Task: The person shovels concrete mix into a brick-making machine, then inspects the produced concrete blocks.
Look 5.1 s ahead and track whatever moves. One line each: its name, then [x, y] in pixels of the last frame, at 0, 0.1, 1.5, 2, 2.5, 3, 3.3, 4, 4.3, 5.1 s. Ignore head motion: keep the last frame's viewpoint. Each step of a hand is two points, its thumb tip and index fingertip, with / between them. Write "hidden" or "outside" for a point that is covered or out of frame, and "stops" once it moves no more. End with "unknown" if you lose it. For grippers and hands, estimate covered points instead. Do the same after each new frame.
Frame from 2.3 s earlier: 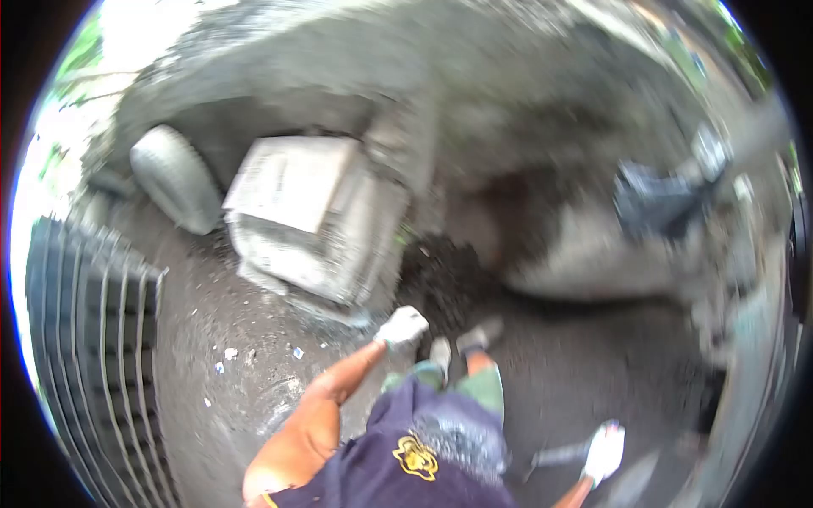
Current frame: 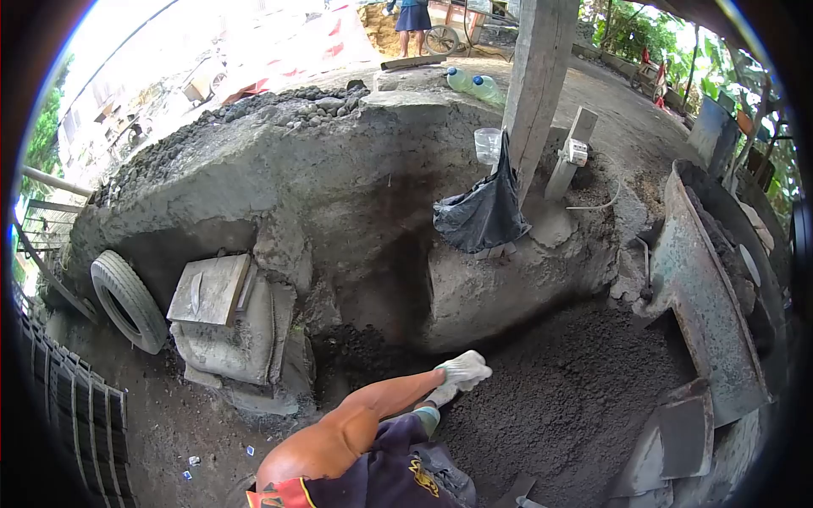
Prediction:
shovel with blue and orange D-handle: hidden [530, 498] [584, 443] [584, 443] [582, 441] [582, 437] [584, 435] [583, 434] [581, 435] [588, 433]

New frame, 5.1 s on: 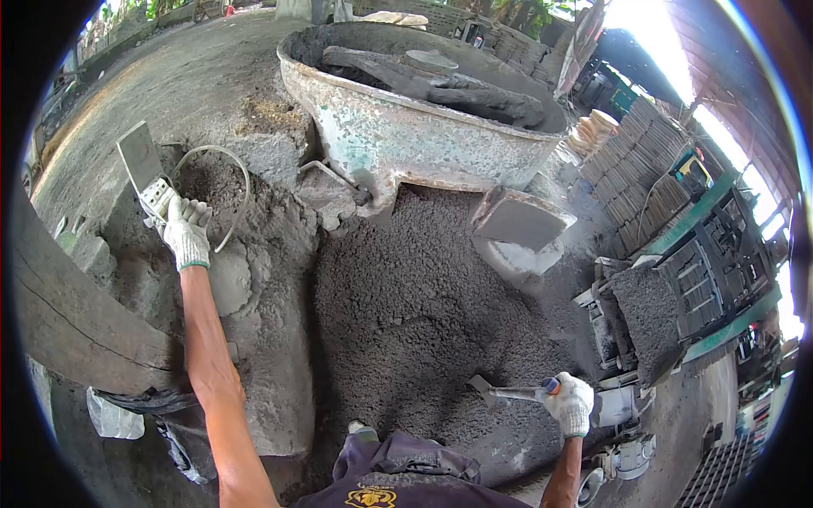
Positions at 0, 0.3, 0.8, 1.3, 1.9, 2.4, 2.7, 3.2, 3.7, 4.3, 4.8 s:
shovel with blue and orange D-handle: [516, 392] [518, 392] [521, 392] [531, 392] [541, 392] [548, 405] [554, 418] [530, 409] [510, 390] [512, 393] [506, 397]
left hand: [176, 198]/[184, 202] [181, 200]/[188, 204] [349, 400]/[351, 406] [346, 405]/[346, 407] [362, 424]/[361, 424] [389, 433]/[389, 435] [395, 430]/[393, 432] [188, 227]/[173, 214] [173, 202]/[164, 187] [188, 210]/[177, 204] [177, 196]/[178, 213]
right hand: [546, 390]/[557, 389] [546, 389]/[559, 387] [546, 390]/[564, 384] [554, 385]/[571, 379] [564, 384]/[578, 381] [567, 403]/[581, 399] [574, 419]/[586, 416] [555, 405]/[570, 401] [537, 383]/[553, 379] [535, 384]/[550, 382] [532, 389]/[548, 386]

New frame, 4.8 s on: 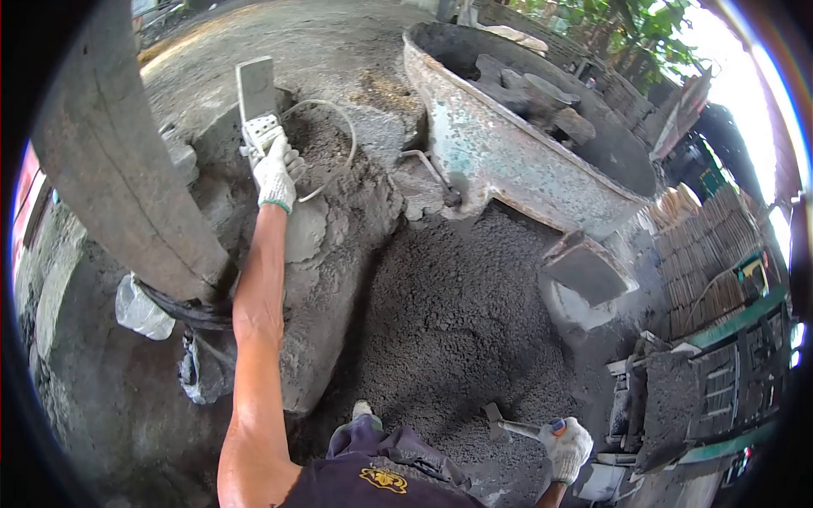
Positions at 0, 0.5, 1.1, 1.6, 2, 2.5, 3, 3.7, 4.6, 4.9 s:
shovel with blue and orange D-handle: [522, 429] [522, 427] [524, 429] [530, 437] [535, 442] [542, 449] [541, 453] [555, 490] [524, 497] [516, 481]
left hand: [284, 136]/[281, 152] [283, 138]/[285, 146] [282, 138]/[284, 143] [342, 238]/[344, 251] [366, 411]/[365, 413] [377, 407]/[375, 406] [389, 422]/[389, 422] [394, 428]/[389, 432] [524, 480]/[511, 495] [525, 481]/[513, 494]
right hand: [547, 430]/[563, 432] [543, 428]/[558, 432] [543, 432]/[557, 436] [545, 440]/[559, 444] [553, 443]/[567, 445] [556, 451]/[569, 453] [556, 464]/[566, 467] [527, 507]/[531, 502] [511, 505]/[523, 502] [516, 470]/[521, 477]

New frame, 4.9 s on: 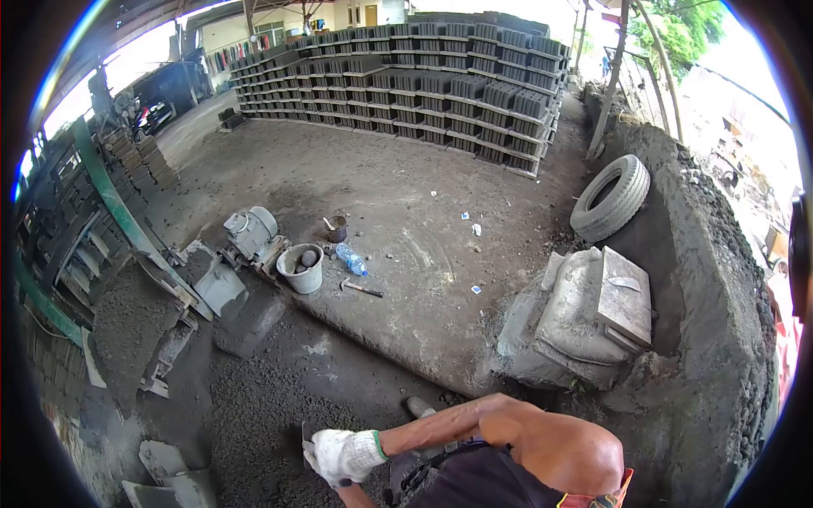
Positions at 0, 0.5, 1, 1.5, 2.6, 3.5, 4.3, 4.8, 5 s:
shovel with blue and orange D-handle: [311, 450] [341, 436] [378, 438] [392, 442] [399, 439] [399, 441] [401, 431] [335, 495] outside
left hand: [301, 444]/[318, 434] [302, 438]/[312, 437] [332, 444]/[340, 443] [355, 449]/[365, 443] [363, 444]/[379, 437] [369, 446]/[386, 438] [352, 443]/[358, 445] outside outside
right hand: [310, 466]/[304, 447] [381, 386]/[380, 374] [427, 333]/[428, 318] [433, 338]/[431, 326] [443, 337]/[439, 323] [442, 337]/[438, 325] [433, 325]/[427, 320] [356, 397]/[349, 393] [277, 489]/[277, 484]

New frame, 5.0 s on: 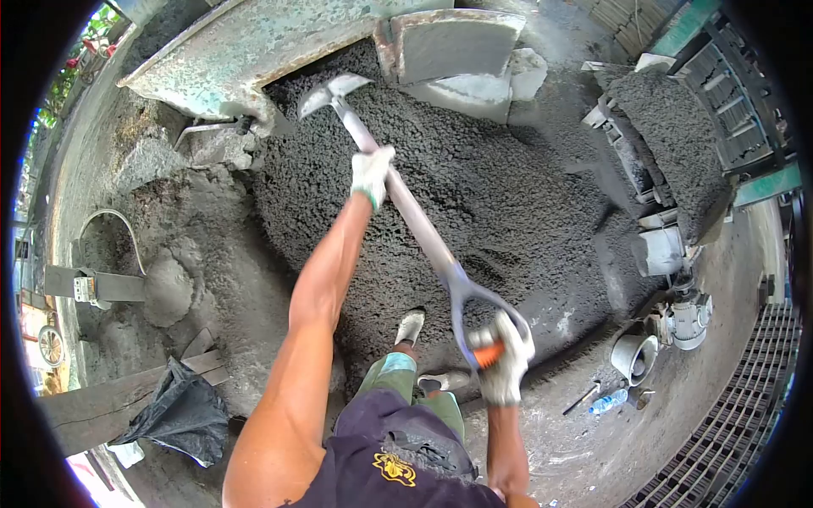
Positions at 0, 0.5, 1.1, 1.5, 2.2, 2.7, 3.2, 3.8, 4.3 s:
shovel with blue and orange D-handle: [406, 206] [414, 263] [382, 262] [420, 295] [506, 268] [544, 242] [527, 252] stops
flat gray scraper blade: hidden hidden hidden hidden hidden hidden hidden [187, 352] [244, 323]
left hand: [392, 153]/[391, 162] [418, 231]/[400, 231] [377, 228]/[368, 232] [422, 271]/[403, 272] [496, 269]/[498, 279] [439, 338]/[438, 341] [249, 369]/[254, 367] [256, 383]/[265, 383] [237, 316]/[238, 311]
right hand: [505, 327]/[508, 317] [499, 392]/[500, 389] [472, 378]/[473, 372] [504, 422]/[504, 421] [648, 427]/[650, 418] [653, 216]/[650, 181] [358, 251]/[350, 214] [206, 346]/[199, 336] [255, 334]/[262, 339]

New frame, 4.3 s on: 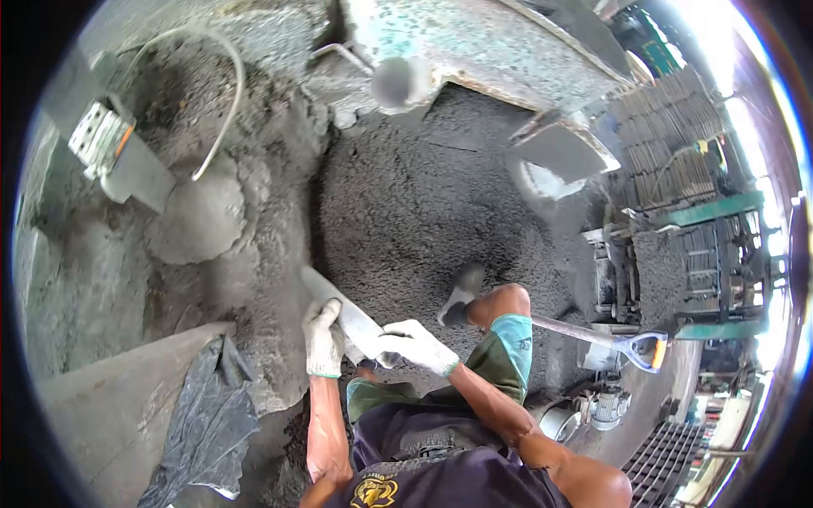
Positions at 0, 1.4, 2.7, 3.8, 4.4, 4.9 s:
flat gray scraper blade: [349, 317] [512, 171] [346, 162] [350, 177] [203, 290] [201, 306]
left hand: [333, 304]/[333, 298] [239, 277]/[222, 285] [232, 284]/[221, 293] [240, 274]/[225, 280] [293, 305]/[286, 306] [299, 303]/[294, 303]
right hand: [379, 338]/[377, 345] [512, 179]/[510, 175] [370, 161]/[371, 164] [372, 178]/[370, 183] [254, 311]/[241, 272] [536, 181]/[547, 167]

